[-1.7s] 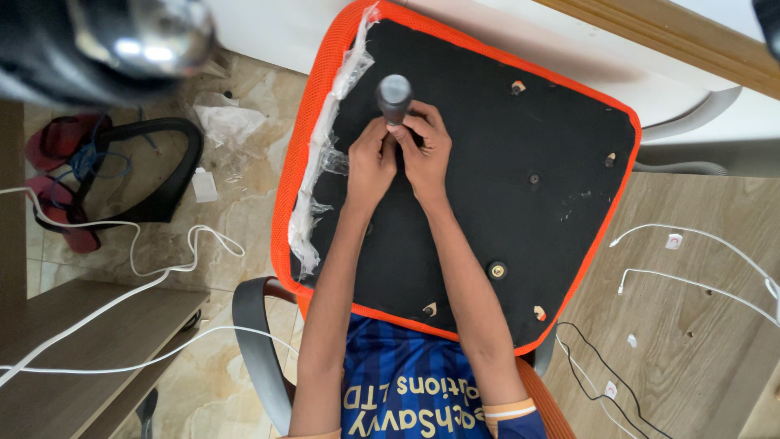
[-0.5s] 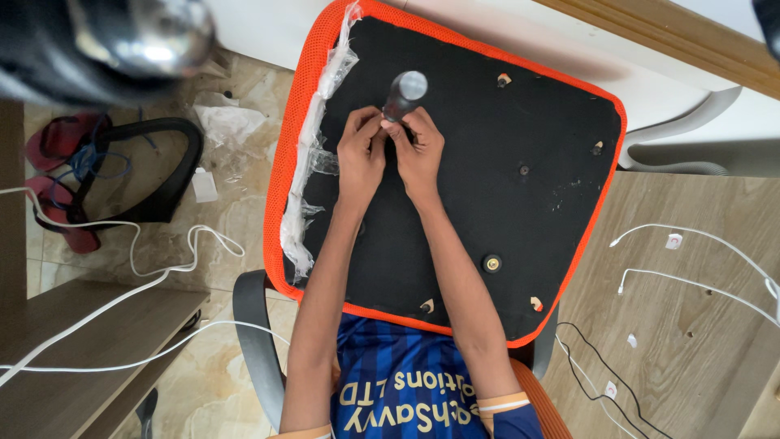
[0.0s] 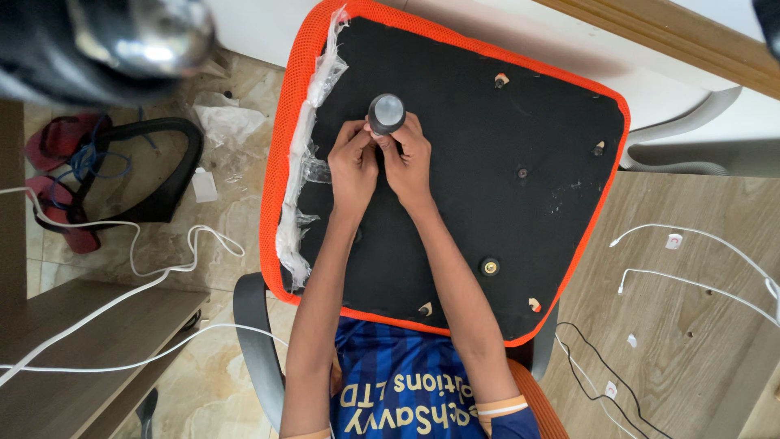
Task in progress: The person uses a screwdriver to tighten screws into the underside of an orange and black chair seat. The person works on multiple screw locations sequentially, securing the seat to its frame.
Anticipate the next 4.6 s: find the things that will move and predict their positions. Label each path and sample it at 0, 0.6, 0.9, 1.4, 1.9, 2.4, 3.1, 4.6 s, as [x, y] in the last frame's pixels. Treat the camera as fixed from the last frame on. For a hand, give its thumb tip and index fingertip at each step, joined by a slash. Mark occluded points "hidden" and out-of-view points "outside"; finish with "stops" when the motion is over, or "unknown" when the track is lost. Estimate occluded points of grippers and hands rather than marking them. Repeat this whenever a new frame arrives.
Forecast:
black and red screwdriver: [384, 119] [400, 123] [380, 129] [373, 135] [388, 144] [397, 114] [394, 133] [396, 124]
right hand: [374, 130]/[368, 123] [375, 130]/[378, 121] [375, 129]/[373, 118] [378, 132]/[379, 122] [374, 132]/[378, 127] [379, 128]/[387, 123] [374, 133]/[370, 122] [379, 130]/[374, 122]

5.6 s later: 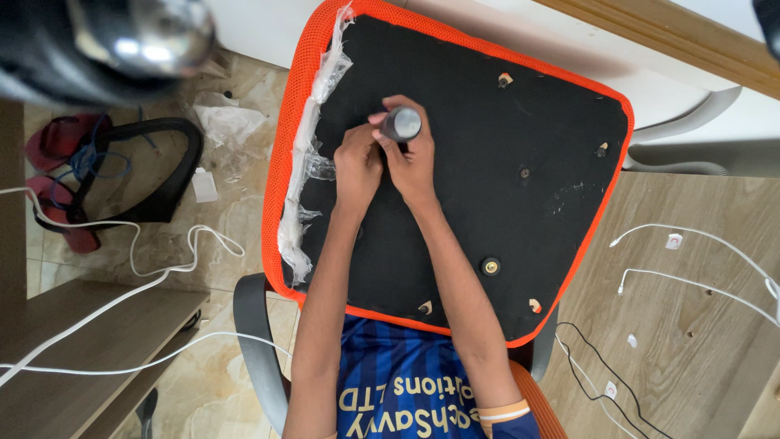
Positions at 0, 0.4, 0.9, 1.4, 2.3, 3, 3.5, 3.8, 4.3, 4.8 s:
black and red screwdriver: [396, 127] [397, 132] [388, 111] [404, 118] [409, 114] [401, 110] [405, 113] [379, 122] [398, 111] [392, 122]
right hand: [375, 132]/[375, 121] [375, 131]/[381, 123] [380, 125]/[380, 119] [394, 136]/[383, 115] [382, 126]/[385, 111] [389, 124]/[380, 106] [400, 126]/[389, 86] [377, 126]/[368, 114] [388, 121]/[372, 110] [383, 130]/[374, 105]

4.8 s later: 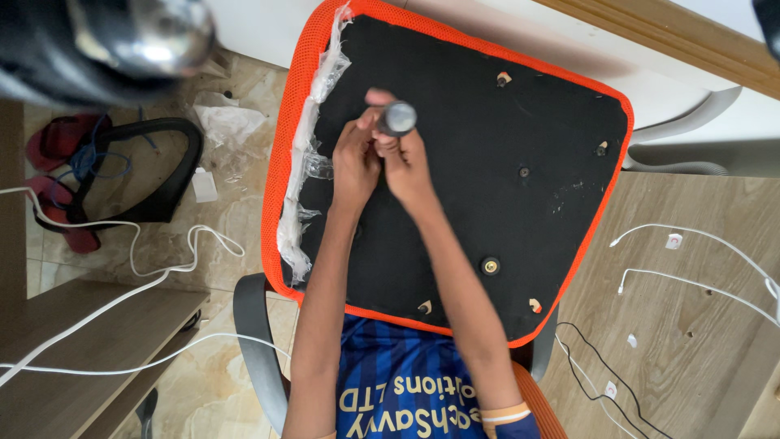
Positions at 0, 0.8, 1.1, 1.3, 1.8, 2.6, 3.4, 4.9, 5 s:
black and red screwdriver: [392, 122] [402, 109] [404, 107] [396, 115] [512, 102] [533, 109] [559, 120] [449, 118] [434, 125]
orange and black chair seat: [444, 173] [444, 173] [444, 173] [444, 173] [442, 171] [421, 165] [397, 167] [358, 183] [351, 184]
left hand: [370, 142]/[379, 124] [371, 141]/[381, 125] [379, 139]/[385, 122] [379, 139]/[383, 126] [389, 126]/[392, 119] [454, 172]/[457, 159] [459, 173]/[462, 165] [423, 149]/[428, 135] [416, 150]/[419, 141]
right hand: [383, 130]/[374, 105] [385, 119]/[379, 109] [379, 120]/[381, 107] [376, 123]/[376, 109] [504, 113]/[487, 106] [529, 132]/[506, 120] [536, 137]/[536, 115] [447, 132]/[436, 116] [438, 135]/[424, 123]

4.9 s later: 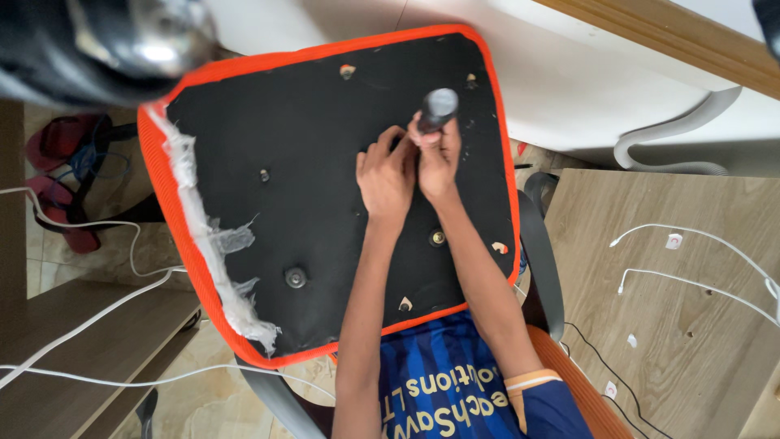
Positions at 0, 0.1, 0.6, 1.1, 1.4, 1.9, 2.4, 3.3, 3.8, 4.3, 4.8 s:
black and red screwdriver: [431, 118] [416, 127] [408, 121] [422, 111] [427, 111] [411, 130] [438, 125] [418, 115] [444, 106] [420, 132] [399, 137]
orange and black chair seat: [341, 189] [334, 190] [326, 191] [333, 190] [326, 199] [329, 198] [329, 198] [327, 198] [329, 197] [326, 196] [317, 200]
left hand: [407, 151]/[411, 135] [400, 151]/[402, 142] [388, 145]/[388, 139] [397, 148]/[397, 140] [395, 157]/[397, 146] [396, 157]/[396, 150] [400, 154]/[395, 146] [399, 154]/[394, 146] [402, 152]/[400, 144] [399, 155]/[395, 148] [385, 155]/[379, 140]
right hand: [430, 134]/[419, 116] [421, 138]/[406, 124] [420, 128]/[397, 132] [420, 133]/[402, 120] [422, 139]/[403, 123] [407, 139]/[397, 148] [428, 147]/[412, 132] [403, 141]/[397, 136] [413, 141]/[411, 131] [403, 140]/[395, 143] [392, 140]/[387, 142]

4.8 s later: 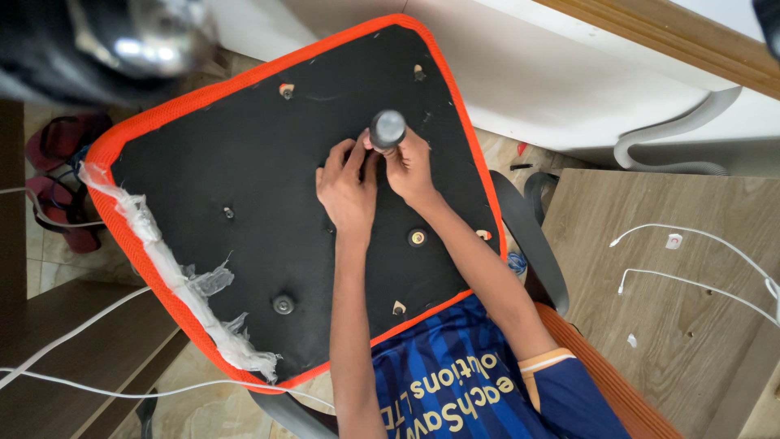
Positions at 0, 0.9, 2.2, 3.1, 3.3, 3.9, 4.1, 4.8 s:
black and red screwdriver: [384, 135] [386, 127] [425, 129] [406, 120] [408, 132] [413, 122] [415, 109] [413, 128]
orange and black chair seat: [303, 204] [306, 204] [312, 200] [317, 195] stops
left hand: [371, 154]/[363, 139] [373, 152]/[365, 140] [382, 147]/[374, 138] [392, 150]/[386, 132] [389, 150]/[386, 141] [390, 148]/[386, 134] [389, 146]/[385, 134] [391, 148]/[384, 140]
right hand: [377, 139]/[372, 140] [372, 148]/[373, 144] [393, 135]/[387, 134] [393, 136]/[394, 135] [399, 136]/[393, 139] [397, 136]/[393, 136] [392, 135]/[396, 130] [402, 134]/[392, 135]

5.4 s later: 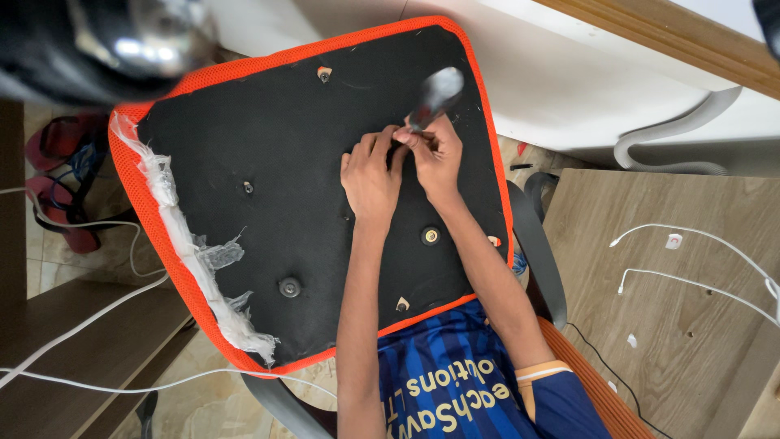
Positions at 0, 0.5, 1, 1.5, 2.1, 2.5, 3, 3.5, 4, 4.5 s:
black and red screwdriver: [427, 107] [418, 115] [452, 106] [418, 132] [381, 168] [439, 126] [421, 134] [456, 117] [444, 116] [451, 119]
left hand: [400, 146]/[392, 129] [397, 146]/[396, 132] [404, 143]/[395, 133] [401, 145]/[393, 134] [395, 155]/[391, 148] [398, 145]/[395, 134] [400, 146]/[392, 137] [402, 142]/[395, 135] stops
right hand: [402, 134]/[409, 134] [403, 137]/[400, 136] [419, 128]/[410, 124] [408, 134]/[403, 134] [405, 143]/[397, 139] [406, 138]/[401, 134] [412, 135]/[400, 136] [409, 131]/[409, 123] [403, 134]/[403, 131] [411, 133]/[404, 131]

